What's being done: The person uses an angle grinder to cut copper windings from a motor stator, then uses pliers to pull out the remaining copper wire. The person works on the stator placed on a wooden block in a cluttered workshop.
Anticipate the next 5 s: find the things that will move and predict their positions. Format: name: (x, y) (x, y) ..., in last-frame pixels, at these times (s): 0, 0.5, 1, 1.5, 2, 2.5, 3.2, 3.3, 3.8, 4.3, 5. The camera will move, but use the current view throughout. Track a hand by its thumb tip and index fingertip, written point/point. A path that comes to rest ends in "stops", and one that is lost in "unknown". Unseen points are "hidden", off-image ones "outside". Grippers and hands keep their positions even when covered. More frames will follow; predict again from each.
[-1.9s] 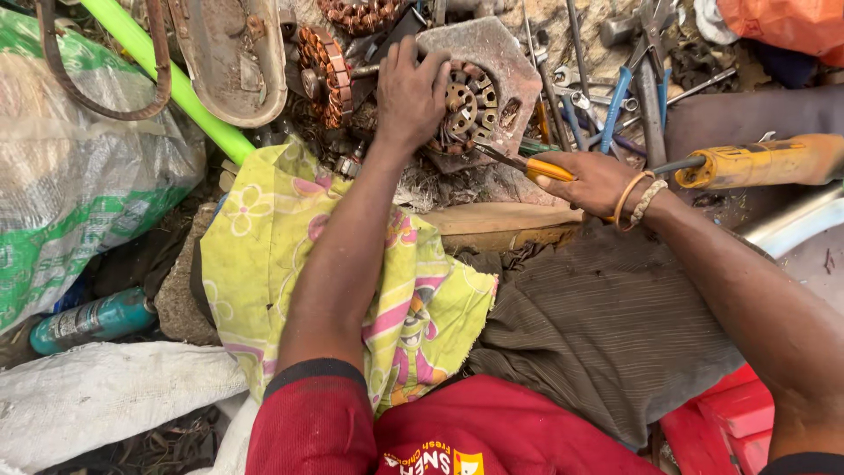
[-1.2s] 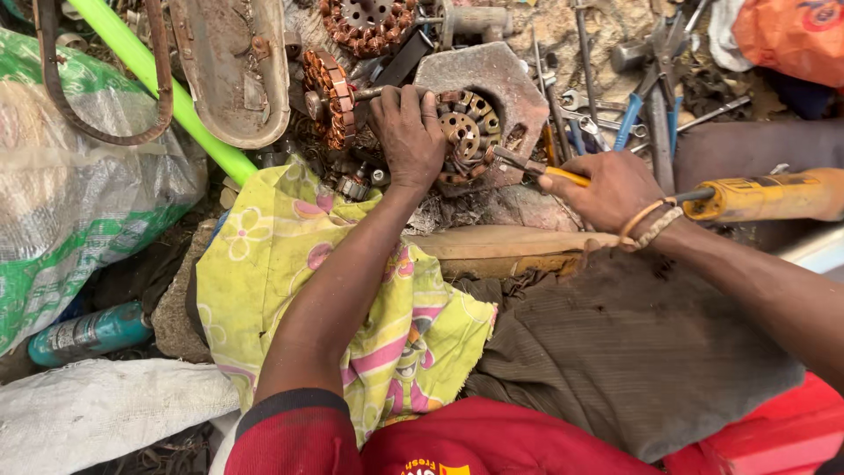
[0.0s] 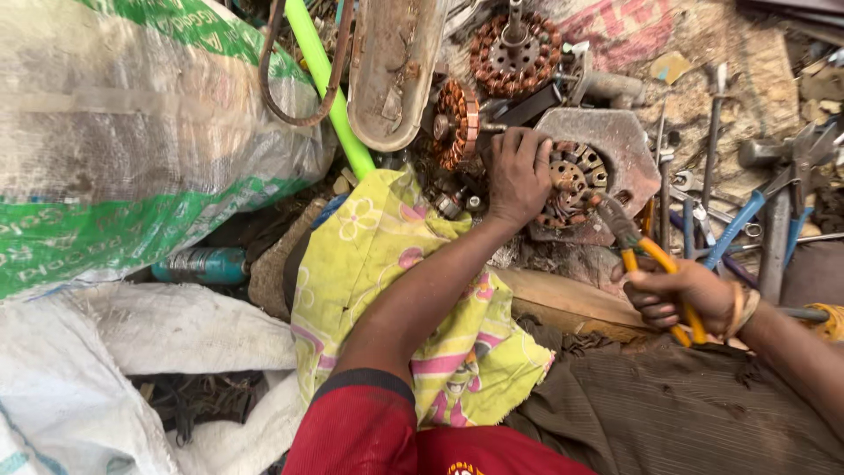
yellow-handled pliers: (641, 253) (641, 254) (657, 282) (652, 261) (607, 327) (686, 270) (661, 276) (669, 275) (657, 287) (650, 294) (642, 296)
partly stripped motor stator: (571, 182) (572, 186) (555, 188) stops
left hand: (546, 147)/(542, 141) (543, 150)/(534, 142) (100, 237)/outside (171, 292)/(147, 293) (571, 277)/(563, 263) (564, 129)/(550, 104) (637, 77)/(644, 41) (604, 104)/(605, 81) (646, 38)/(636, 17) (655, 49)/(655, 31) (286, 135)/(255, 96)
right hand: (640, 274)/(626, 279) (671, 272)/(671, 250) (655, 312)/(673, 298) (635, 292)/(654, 269) (608, 354)/(600, 331) (689, 293)/(696, 275) (685, 300)/(679, 286) (688, 299)/(686, 287) (686, 313)/(677, 297) (677, 315)/(662, 298) (660, 319)/(655, 295)

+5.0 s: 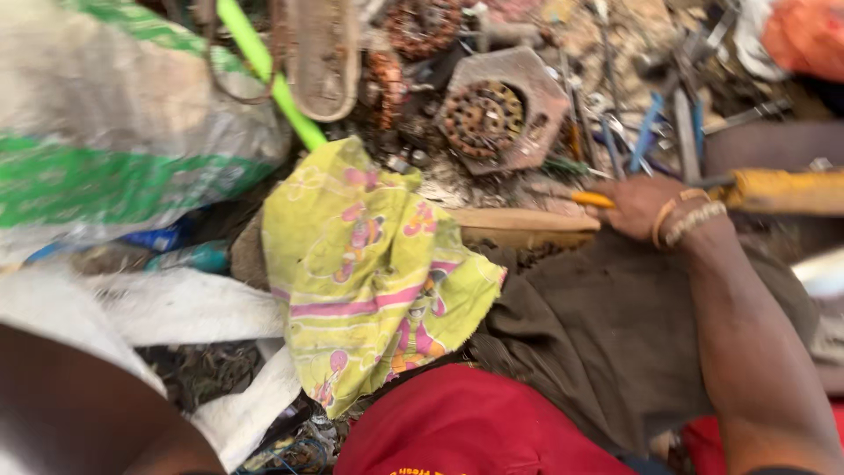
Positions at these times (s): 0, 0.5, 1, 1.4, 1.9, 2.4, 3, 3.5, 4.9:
yellow-handled pliers: (584, 198) (611, 174) (607, 163) (594, 180) (593, 184) (585, 190) (578, 196) (567, 195) (558, 203)
long oval metal cover: (322, 53) (322, 53) (322, 53) (322, 53) (481, 22) outside (604, 30) (652, 41) outside
rusty U-shaped metal loop: (244, 55) (244, 55) (244, 55) (294, 43) hidden hidden (753, 47) (702, 29) hidden
left hand: (233, 94)/(202, 65) (390, 86)/(377, 72) (300, 37)/outside (301, 3)/(298, 11) unknown
right hand: (601, 212)/(598, 195) (619, 183)/(622, 167) (618, 179)/(616, 164) (617, 194)/(607, 179) (609, 198)/(608, 187) (603, 199)/(593, 191) (596, 204)/(578, 191) (589, 203)/(581, 197) (581, 205)/(568, 201)

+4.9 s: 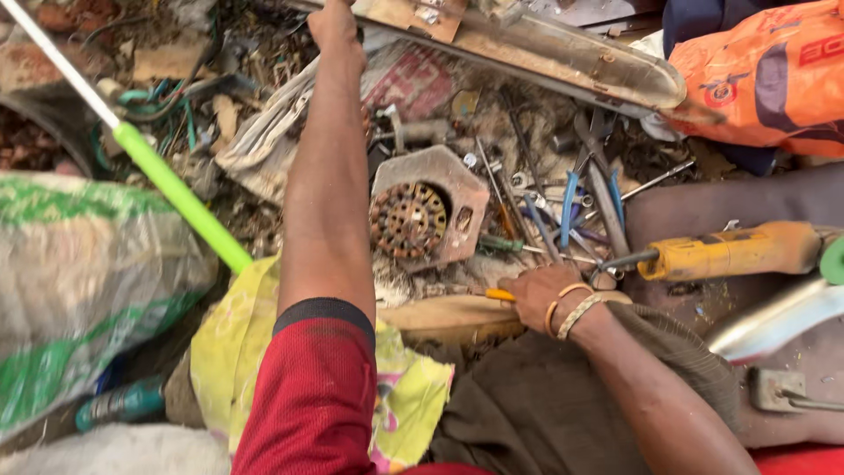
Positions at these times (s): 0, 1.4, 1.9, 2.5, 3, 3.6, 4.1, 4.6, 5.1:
yellow-handled pliers: (497, 294) (482, 302) (493, 294) (494, 291) (498, 293) (531, 250) (516, 245) (520, 245) (507, 243)
long oval metal cover: (541, 50) (539, 41) (628, 30) (739, 17) hidden hidden hidden hidden hidden
rusty U-shaped metal loop: hidden (683, 57) (662, 40) (640, 22) hidden hidden hidden hidden hidden
partly stripped motor stator: (407, 219) (407, 219) (407, 219) (407, 219) (407, 219) (410, 215) (425, 214) stops
left hand: outside/(316, 7) outside unknown
right hand: (519, 297)/(508, 290) (508, 304)/(502, 297) (505, 303)/(502, 296) (512, 301)/(509, 290) (520, 300)/(515, 295) (543, 264)/(534, 239) (518, 264)/(525, 241) (521, 263)/(531, 242) (503, 262)/(515, 244)

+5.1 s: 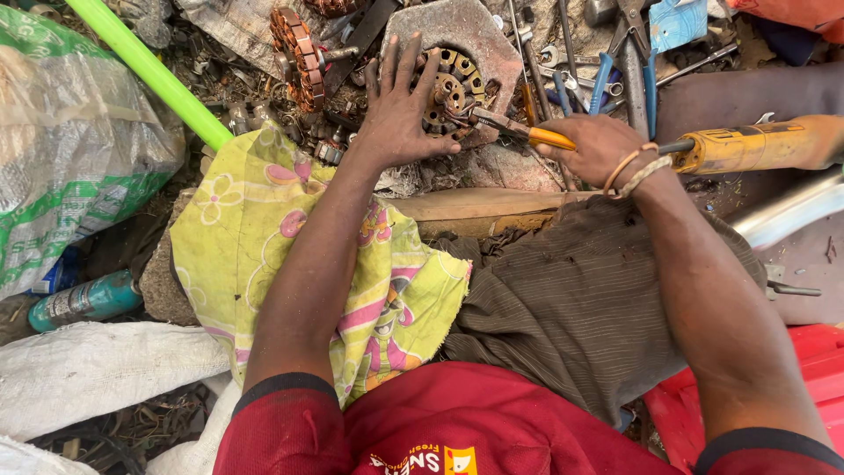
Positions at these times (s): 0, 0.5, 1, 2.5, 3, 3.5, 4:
yellow-handled pliers: (538, 135) (529, 131) (535, 122) (556, 121) (547, 145) (545, 150) (536, 132)
left hand: (462, 157)/(435, 53) (463, 154)/(436, 51) (466, 151)/(436, 49) (466, 141)/(431, 47) (483, 150)/(484, 115) (413, 47)/(407, 34) (426, 56)/(409, 66)
right hand: (535, 154)/(542, 138) (507, 153)/(542, 119) (517, 169)/(535, 122) (584, 121)/(586, 102) (552, 166)/(558, 148) (549, 171)/(546, 149) (522, 156)/(553, 144)

